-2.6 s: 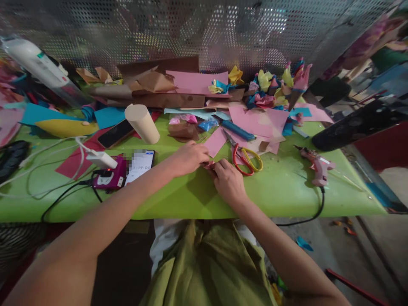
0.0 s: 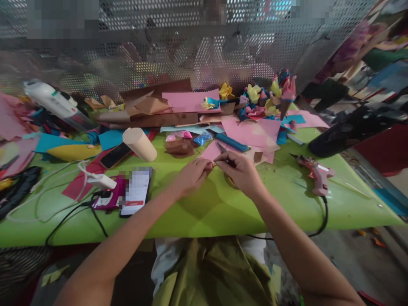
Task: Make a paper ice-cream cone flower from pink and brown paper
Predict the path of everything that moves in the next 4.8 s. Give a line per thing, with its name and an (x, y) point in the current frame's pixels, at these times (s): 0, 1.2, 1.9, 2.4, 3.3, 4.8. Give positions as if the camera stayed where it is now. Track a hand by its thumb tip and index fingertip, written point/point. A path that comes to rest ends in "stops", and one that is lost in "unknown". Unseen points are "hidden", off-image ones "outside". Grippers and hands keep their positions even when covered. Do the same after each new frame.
small pleated pink paper: (212, 165) (210, 167) (209, 171) (209, 173) (208, 167) (207, 161)
left hand: (210, 169)/(213, 168) (212, 170)/(209, 177) (210, 174)/(205, 182) (210, 176)/(205, 180) (204, 161)/(210, 168) (204, 157)/(205, 156)
right hand: (217, 163)/(214, 165) (212, 163)/(207, 159) (211, 167)/(208, 170) (210, 167)/(209, 170) (220, 159)/(217, 157) (215, 161)/(216, 159)

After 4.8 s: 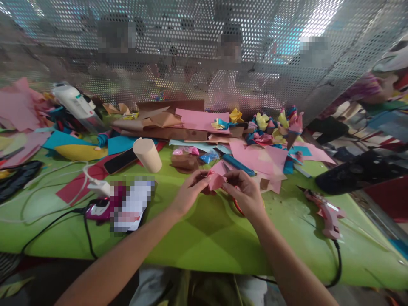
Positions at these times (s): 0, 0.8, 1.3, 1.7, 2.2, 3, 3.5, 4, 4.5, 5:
small pleated pink paper: (215, 182) (218, 192) (215, 196) (215, 194) (217, 192) (218, 190) (218, 197) (215, 196) (213, 185) (214, 185)
left hand: (213, 177)/(213, 176) (218, 181)/(220, 184) (220, 187)/(223, 185) (217, 188)/(224, 186) (216, 193)/(224, 190) (220, 191)/(224, 190) (218, 182)/(224, 187) (223, 190)/(223, 184) (212, 177)/(215, 176) (210, 176)/(209, 178)
right hand: (223, 183)/(224, 180) (228, 192)/(217, 187) (222, 184)/(218, 183) (223, 184)/(220, 184) (223, 182)/(223, 186) (225, 181)/(226, 185) (227, 179)/(226, 182) (223, 182)/(221, 173) (217, 188)/(215, 188) (220, 185)/(218, 188)

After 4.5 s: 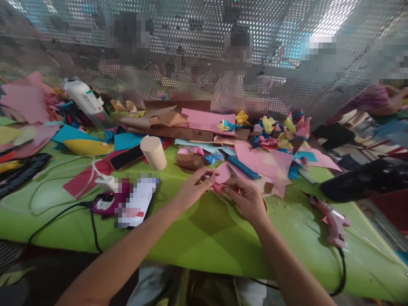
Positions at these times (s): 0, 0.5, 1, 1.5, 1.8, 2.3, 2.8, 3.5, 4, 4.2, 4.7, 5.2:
small pleated pink paper: (218, 185) (220, 186) (217, 183) (219, 187) (220, 186) (218, 186) (216, 182) (201, 184) (204, 195) (205, 194) (204, 195) (206, 198)
left hand: (218, 177)/(220, 176) (216, 176)/(215, 178) (217, 179)/(217, 179) (219, 179)/(217, 180) (219, 178)/(222, 172) (217, 180)/(227, 176) (215, 177)/(215, 177) (206, 181)/(212, 167) (208, 199)/(218, 181) (208, 196)/(216, 181) (206, 195)/(217, 186) (213, 205)/(220, 185)
right hand: (222, 188)/(219, 188) (226, 186)/(223, 188) (222, 186)/(220, 188) (221, 186)/(219, 189) (219, 189)/(214, 186) (222, 187)/(219, 190) (222, 187)/(221, 190) (226, 191)/(222, 188) (213, 200)/(209, 199) (215, 199)/(211, 199) (214, 201)/(210, 202) (217, 205)/(211, 202)

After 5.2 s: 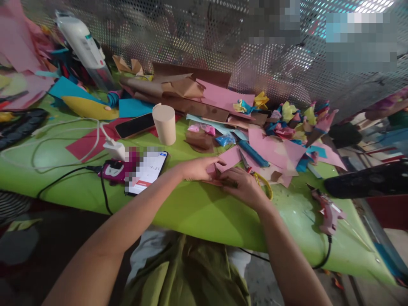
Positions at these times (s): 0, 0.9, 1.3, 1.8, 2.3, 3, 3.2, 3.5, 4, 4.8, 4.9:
left hand: (221, 184)/(229, 166) (216, 182)/(218, 180) (215, 180)/(217, 182) (209, 181)/(209, 179) (207, 183)/(207, 186) (206, 180)/(208, 182) (205, 178)/(208, 180) (209, 179)/(209, 181) stops
right hand: (223, 185)/(218, 181) (221, 182)/(219, 185) (223, 181)/(221, 182) (224, 181)/(221, 184) (224, 183)/(222, 187) (223, 185)/(217, 185) (221, 182)/(218, 185) (222, 179)/(219, 185) (220, 179)/(216, 181) stops

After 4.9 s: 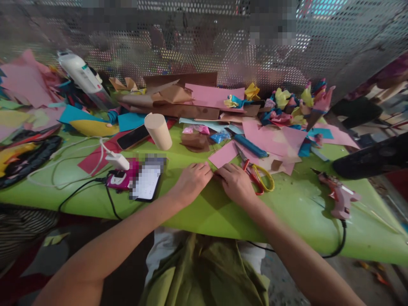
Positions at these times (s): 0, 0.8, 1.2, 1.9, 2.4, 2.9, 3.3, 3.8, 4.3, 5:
small pleated pink paper: (214, 174) (214, 169) (214, 169) (216, 168) (217, 169) (219, 170) (220, 171) (219, 172) (217, 169) (213, 165)
left hand: (207, 175)/(208, 177) (206, 172)/(207, 174) (205, 167)/(208, 171) (210, 173)/(212, 173) unknown
right hand: (217, 174)/(215, 177) (219, 171)/(216, 174) (219, 172)/(216, 174) (219, 166)/(214, 169) (172, 172)/(162, 178) (178, 166)/(169, 169) (216, 170)/(215, 166) (224, 174)/(220, 172) (226, 171)/(220, 173) (222, 167)/(218, 170)

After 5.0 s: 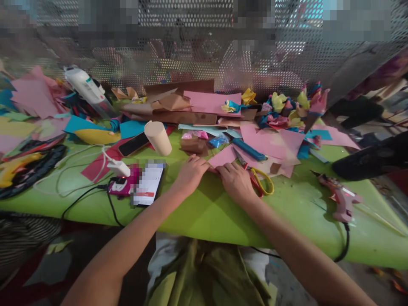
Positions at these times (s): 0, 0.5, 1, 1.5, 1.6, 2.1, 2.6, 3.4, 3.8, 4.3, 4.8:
small pleated pink paper: (213, 170) (215, 168) (217, 170) (215, 174) (217, 175) (218, 176) (217, 175) (217, 177) (216, 171) (208, 161) (225, 169)
left hand: (207, 168)/(210, 170) (207, 169)/(211, 168) (213, 173)/(211, 176) (214, 176)/(208, 178) (214, 177)/(208, 177) (215, 176)/(211, 178) (219, 177)/(209, 186) (214, 178)/(211, 179) (217, 175)/(213, 173) (209, 162)/(210, 167) (224, 163)/(222, 173)
right hand: (221, 171)/(218, 174) (222, 170)/(218, 171) (228, 171)/(222, 167) (222, 173)/(222, 175) (222, 173)/(222, 178) (224, 174)/(223, 180) (220, 176)/(219, 174) (221, 176)/(223, 181) (225, 172)/(220, 166) (260, 153)/(256, 148) (231, 168)/(232, 168)

